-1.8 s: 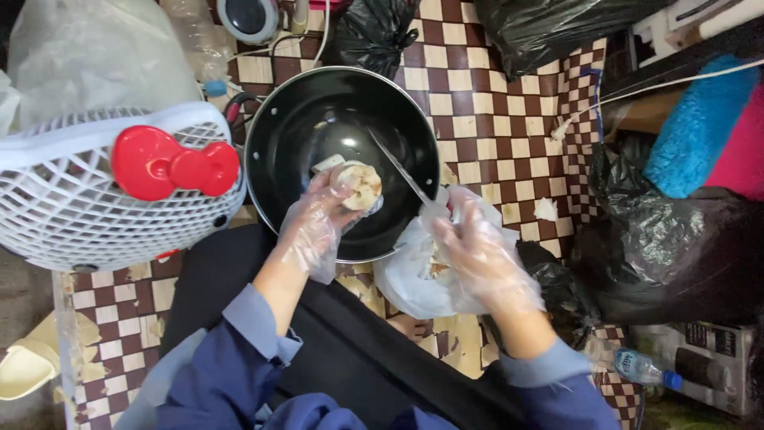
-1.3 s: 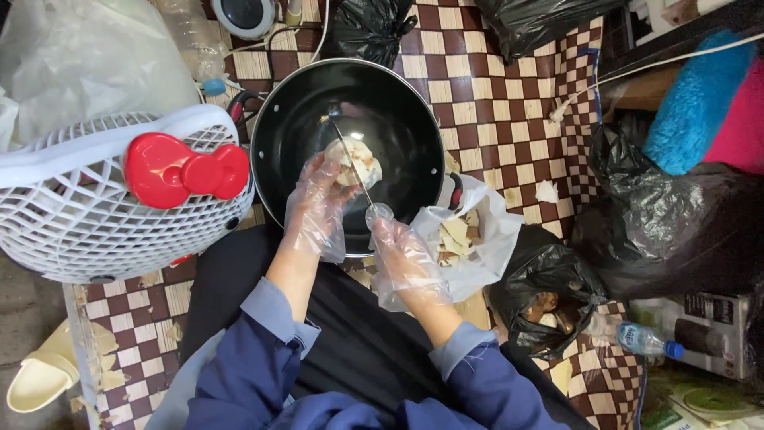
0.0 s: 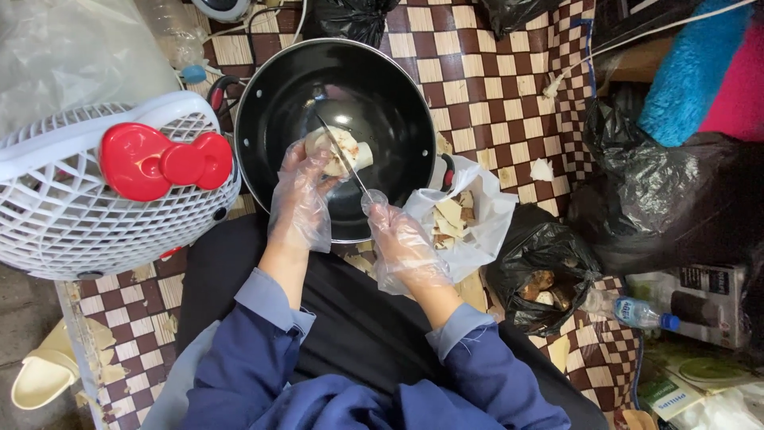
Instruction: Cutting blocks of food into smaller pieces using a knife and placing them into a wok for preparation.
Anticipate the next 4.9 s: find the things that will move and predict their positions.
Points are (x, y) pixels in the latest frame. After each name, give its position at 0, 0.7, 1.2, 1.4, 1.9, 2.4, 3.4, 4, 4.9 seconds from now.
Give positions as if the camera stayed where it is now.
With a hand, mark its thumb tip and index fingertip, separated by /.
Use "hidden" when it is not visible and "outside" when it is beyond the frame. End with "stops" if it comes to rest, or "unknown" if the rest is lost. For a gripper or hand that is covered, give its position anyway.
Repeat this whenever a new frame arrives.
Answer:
kitchen knife: (349, 167) (354, 171) (360, 161) (362, 158) (379, 151) (400, 119) (470, 130) (477, 135) (366, 171)
large peeled cassava block: (333, 152) (337, 155) (344, 153) (341, 152) (341, 159) (373, 175) (346, 158) (355, 163) (347, 155)
left hand: (326, 146)/(311, 138) (331, 148)/(321, 139) (338, 147)/(325, 134) (344, 151)/(321, 132) (344, 149)/(326, 141) (360, 166)/(360, 158) (332, 148)/(321, 144) (349, 166)/(333, 142) (348, 154)/(332, 138)
right hand: (368, 209)/(368, 221) (371, 212)/(373, 228) (388, 202)/(391, 231) (388, 201)/(398, 234) (389, 193)/(400, 228) (366, 188)/(383, 184) (445, 177)/(461, 192) (462, 180)/(446, 199) (388, 221)/(391, 206)

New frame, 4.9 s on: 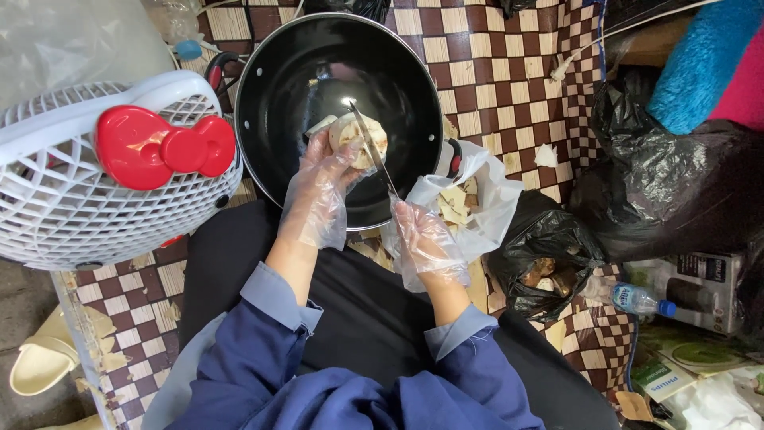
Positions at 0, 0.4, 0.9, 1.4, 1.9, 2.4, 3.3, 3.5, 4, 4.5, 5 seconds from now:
kitchen knife: (376, 158) (375, 158) (380, 166) (366, 158) (363, 156) (373, 162) (416, 154) (390, 156) (368, 159) (364, 161) (365, 169)
large peeled cassava block: (357, 141) (356, 143) (356, 145) (353, 142) (353, 143) (357, 148) (340, 145) (345, 140) (347, 137) (342, 132) (341, 139)
left hand: (358, 141)/(340, 122) (359, 144)/(336, 125) (364, 152)/(338, 123) (358, 139)/(329, 122) (359, 139)/(324, 120) (355, 146)/(330, 132) (347, 153)/(331, 133) (357, 143)/(321, 122) (349, 150)/(339, 128) (354, 140)/(334, 115) (353, 144)/(328, 122)
right hand: (398, 212)/(400, 195) (383, 213)/(414, 185) (394, 206)/(403, 233) (378, 207)/(376, 223) (375, 201)/(375, 219) (382, 203)/(381, 227) (421, 185)/(412, 215) (402, 197)/(393, 211) (385, 203)/(383, 219) (379, 208)/(378, 225) (377, 209)/(376, 226)

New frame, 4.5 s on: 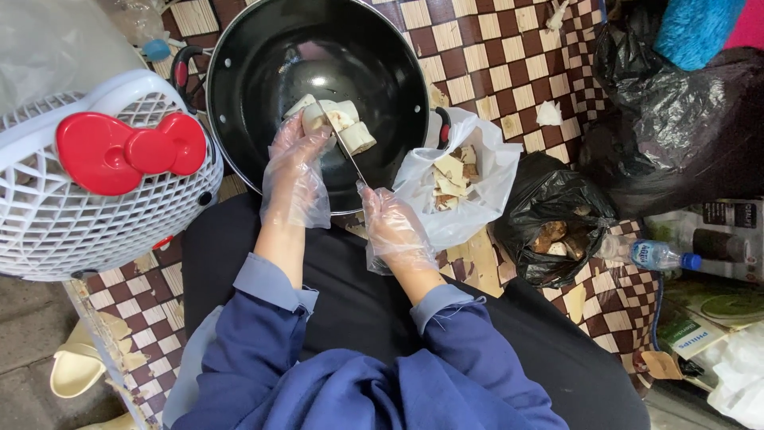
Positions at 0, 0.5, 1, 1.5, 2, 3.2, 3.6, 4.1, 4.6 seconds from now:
kitchen knife: (344, 146) (346, 154) (348, 148) (356, 147) (403, 121) (358, 128) (335, 152) (331, 148) (338, 150)
large peeled cassava block: (319, 118) (321, 126) (327, 128) (330, 131) (306, 137) hidden hidden hidden hidden
peeled cassava half: (357, 139) (357, 139) (357, 139) (357, 139) (357, 139) (330, 100) (314, 114) (308, 123) (310, 122)
left hand: (331, 126)/(310, 102) (334, 130)/(307, 111) (337, 127)/(319, 117) (340, 136)/(326, 130) (339, 144)/(297, 126) (331, 98)/(317, 100) (311, 122)/(296, 122) (324, 121)/(305, 116) (305, 130)/(305, 122)
right hand: (364, 192)/(368, 211) (362, 194)/(366, 212) (364, 187)/(371, 206) (366, 186)/(374, 206) (409, 190)/(413, 167) (373, 182)/(369, 187) (352, 193)/(356, 207) (351, 191)/(359, 208) (359, 209)/(365, 203)

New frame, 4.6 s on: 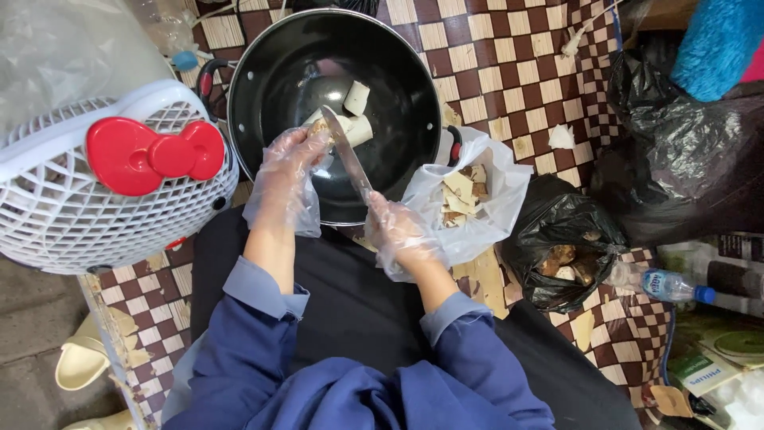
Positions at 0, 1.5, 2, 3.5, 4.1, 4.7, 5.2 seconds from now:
kitchen knife: (351, 159) (358, 155) (389, 159) (380, 123) (349, 151) (346, 154) (342, 158)
peeled cassava chunk: (357, 130) (357, 130) (357, 130) (348, 110) (325, 124) (313, 125) (316, 132)
peeled cassava half: (325, 131) (332, 139) (320, 146) hidden hidden hidden hidden
left hand: (320, 139)/(320, 131) (338, 140)/(319, 137) (316, 127)/(313, 137) (334, 116)/(336, 109) (324, 131)/(315, 109) (332, 137)/(301, 106) (321, 135)/(299, 113)
right hand: (368, 217)/(375, 212) (371, 193)/(374, 218) (391, 183)/(393, 209) (393, 179)/(398, 181) (364, 191)/(372, 201) (361, 194)/(368, 212) (359, 198)/(365, 212)

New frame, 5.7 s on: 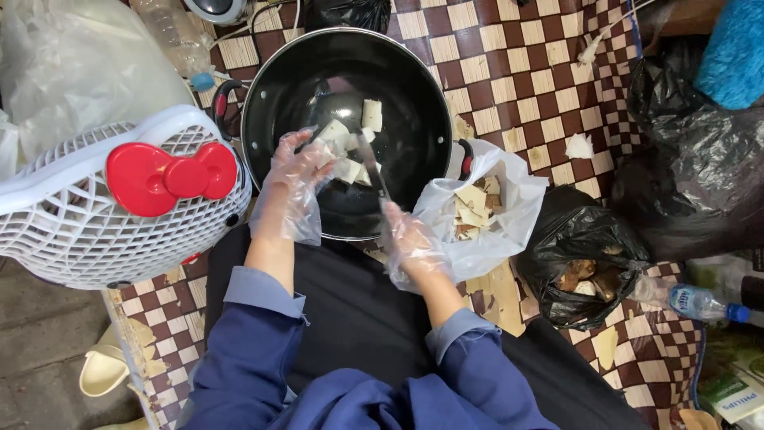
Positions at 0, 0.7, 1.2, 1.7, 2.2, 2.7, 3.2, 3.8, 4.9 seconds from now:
kitchen knife: (376, 173) (400, 149) (402, 147) (403, 145) (404, 146) (416, 129) (400, 135) (360, 164) (361, 170)
peeled cassava chunk: (333, 135) (340, 135) (338, 133) (335, 131) (332, 128) (346, 96) (320, 146) (330, 133) (325, 135)
left hand: (332, 151)/(314, 137) (336, 145)/(327, 136) (354, 150)/(340, 137) (345, 142)/(336, 130) (321, 112)/(318, 105) (346, 116)/(329, 69) (310, 134)/(311, 133) (333, 142)/(309, 117) (337, 139)/(301, 117)
right hand: (379, 198)/(385, 233) (405, 190)/(412, 220) (409, 206)/(413, 196) (411, 203)/(415, 202) (413, 204)/(416, 204) (427, 193)/(420, 195) (401, 193)/(396, 222) (380, 205)/(381, 229) (383, 214)/(386, 235)

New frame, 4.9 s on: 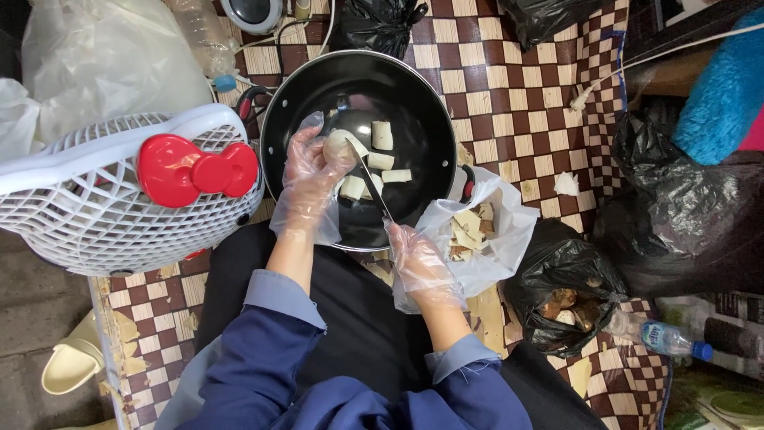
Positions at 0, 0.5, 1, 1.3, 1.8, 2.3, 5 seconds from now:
kitchen knife: (371, 185) (371, 185) (371, 188) (370, 189) (394, 185) (507, 134) (683, 346)
peeled cassava chunk: (344, 148) (346, 153) (341, 157) (343, 155) (327, 147) hidden hidden
left hand: (351, 153)/(318, 129) (350, 151)/(324, 135) (353, 161)/(322, 136) (347, 157)/(322, 141) (333, 149)/(315, 139) (317, 148)/(309, 143) (549, 291)/(532, 257)
right hand: (389, 229)/(388, 250) (381, 227)/(384, 250) (384, 222)/(386, 244) (386, 251)/(386, 236) (405, 207)/(395, 233) (515, 162)/(488, 197) (664, 372)/(651, 362)

